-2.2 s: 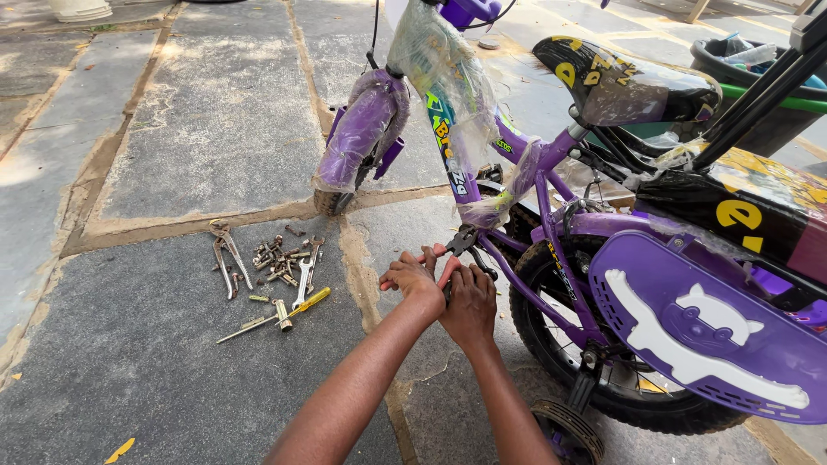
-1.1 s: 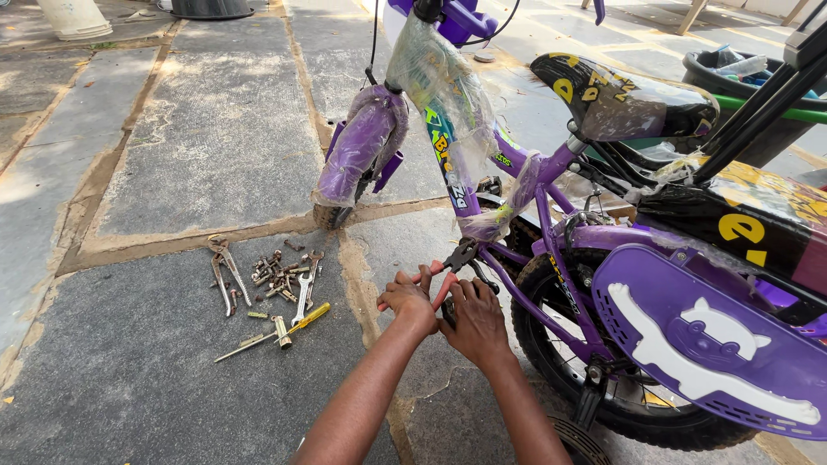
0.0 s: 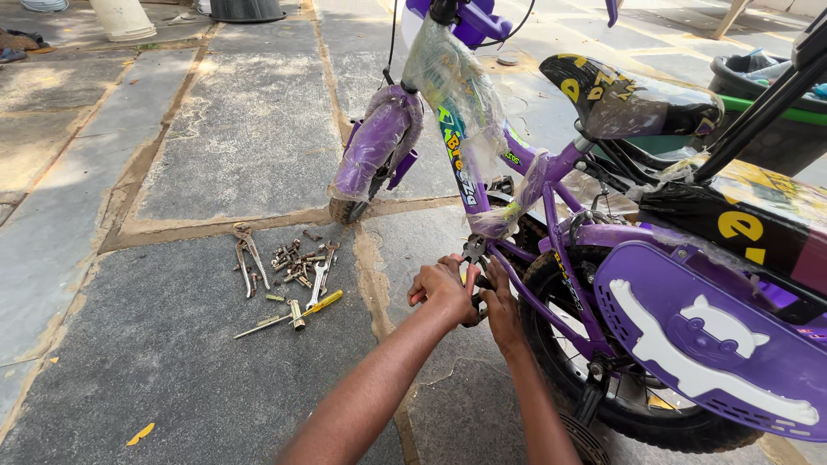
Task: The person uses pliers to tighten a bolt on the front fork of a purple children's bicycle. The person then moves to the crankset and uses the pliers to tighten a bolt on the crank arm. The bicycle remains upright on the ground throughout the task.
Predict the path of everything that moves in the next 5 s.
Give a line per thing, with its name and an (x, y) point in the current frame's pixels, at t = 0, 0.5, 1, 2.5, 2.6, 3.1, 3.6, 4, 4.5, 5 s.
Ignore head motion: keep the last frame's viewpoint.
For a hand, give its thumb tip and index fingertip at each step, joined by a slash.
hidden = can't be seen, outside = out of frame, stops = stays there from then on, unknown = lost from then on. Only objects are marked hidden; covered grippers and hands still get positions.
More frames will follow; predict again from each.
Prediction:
red-handled pliers: (470, 267) (479, 274) (479, 272) (486, 275) (485, 273) (480, 269) (487, 273) (488, 271) (481, 270) (480, 271)
left hand: (468, 316)/(471, 267) (483, 286)/(454, 267) (474, 288)/(468, 304) (464, 273)/(462, 288) (460, 272)/(461, 288) (455, 269)/(462, 284) (457, 274)/(462, 289) stops
right hand: (485, 289)/(492, 253) (488, 288)/(484, 273) (442, 336)/(481, 290) (486, 329)/(510, 270) (486, 326)/(510, 269) (468, 313)/(503, 268) (486, 324)/(510, 270) (493, 324)/(508, 267) (473, 317)/(502, 269) (468, 315)/(503, 270)

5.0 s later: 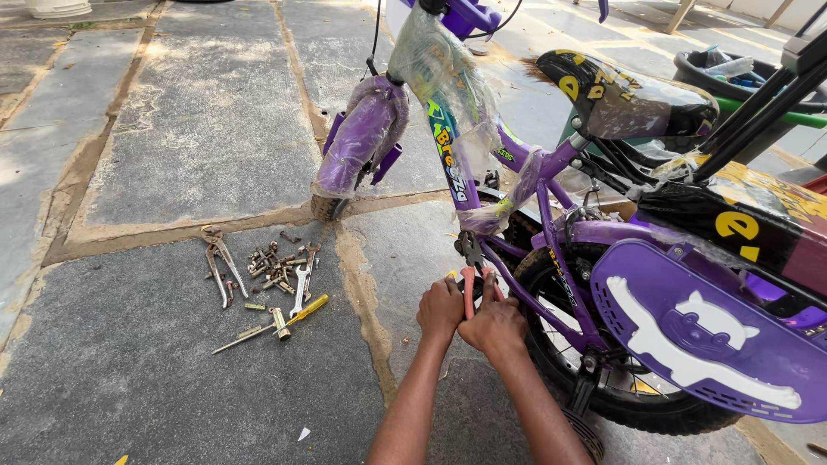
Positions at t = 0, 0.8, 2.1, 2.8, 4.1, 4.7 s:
red-handled pliers: (476, 271) (478, 272) (473, 270) (469, 273) (462, 271) (452, 265)
left hand: (451, 277)/(452, 292) (452, 276)/(452, 295) (448, 277)/(448, 292) (450, 278)/(445, 290) (482, 314)/(435, 269) (455, 321)/(421, 259)
right hand: (465, 317)/(498, 269) (473, 323)/(500, 271) (458, 313)/(492, 267) (449, 323)/(490, 269) (466, 317)/(465, 307) (470, 289)/(481, 271)

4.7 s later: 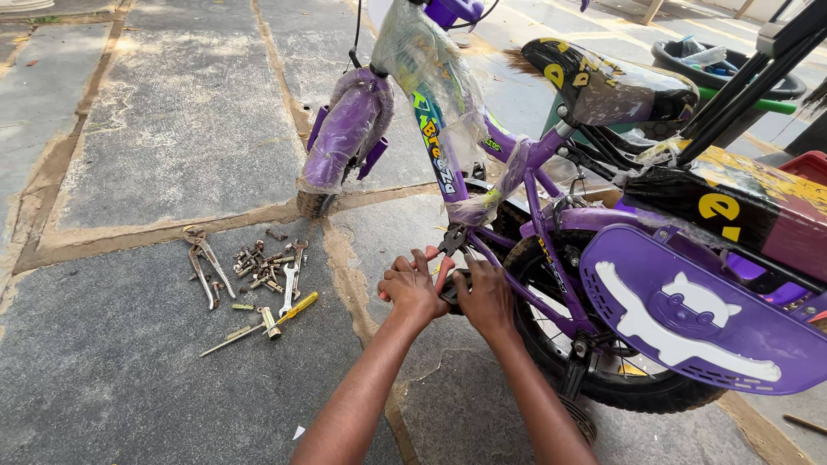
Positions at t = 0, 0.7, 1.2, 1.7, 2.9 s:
left hand: (445, 311)/(409, 252) (426, 308)/(408, 252) (423, 309)/(407, 252) (425, 311)/(408, 250) (413, 296)/(402, 241)
right hand: (458, 278)/(468, 261) (449, 283)/(457, 270) stops

